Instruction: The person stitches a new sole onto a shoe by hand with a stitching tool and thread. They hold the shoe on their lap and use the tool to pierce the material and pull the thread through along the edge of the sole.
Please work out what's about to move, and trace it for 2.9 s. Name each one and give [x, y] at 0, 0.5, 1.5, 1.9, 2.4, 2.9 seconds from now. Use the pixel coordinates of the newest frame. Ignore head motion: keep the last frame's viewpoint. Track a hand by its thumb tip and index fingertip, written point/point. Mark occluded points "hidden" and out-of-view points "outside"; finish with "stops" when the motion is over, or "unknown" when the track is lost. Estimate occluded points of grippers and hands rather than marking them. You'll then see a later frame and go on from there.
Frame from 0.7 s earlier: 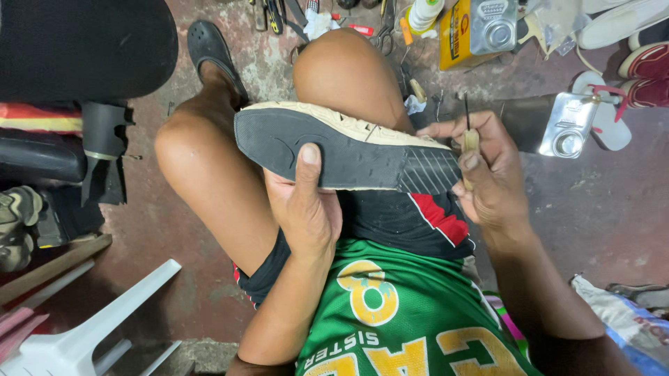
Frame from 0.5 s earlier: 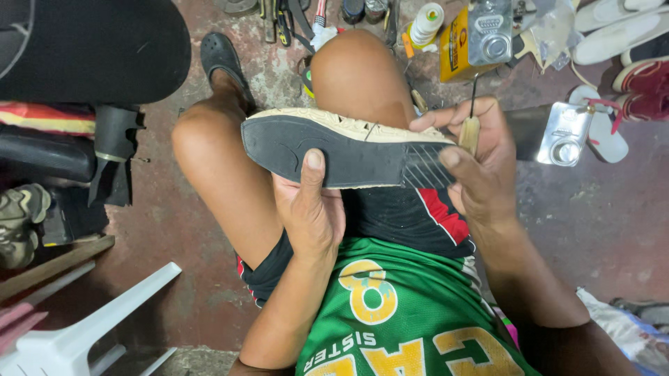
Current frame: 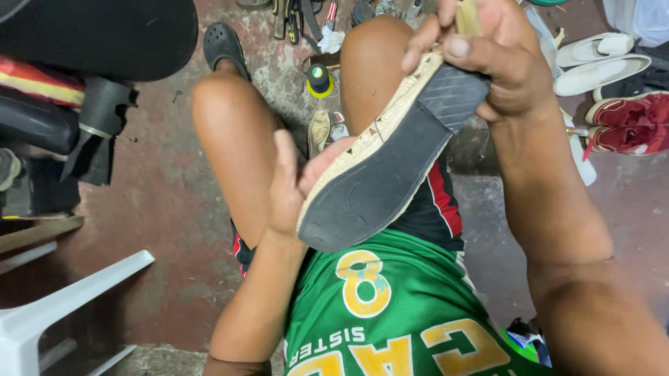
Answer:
cream shoe with black sole: [389, 151] [349, 80] [294, 87] [278, 91] [278, 109] [274, 107]
wooden-handled stitching awl: [467, 18] [429, 50] [376, 94] [349, 146] [324, 151] hidden
left hand: [275, 138]/[362, 143] [315, 99]/[332, 76] [278, 95]/[275, 69] [270, 109]/[262, 82] [266, 125]/[263, 103] [272, 123]/[277, 108]
right hand: [446, 45]/[443, 24] outside [351, 99]/[367, 76] [340, 149]/[332, 126] [332, 164]/[316, 139] [328, 163]/[309, 137]

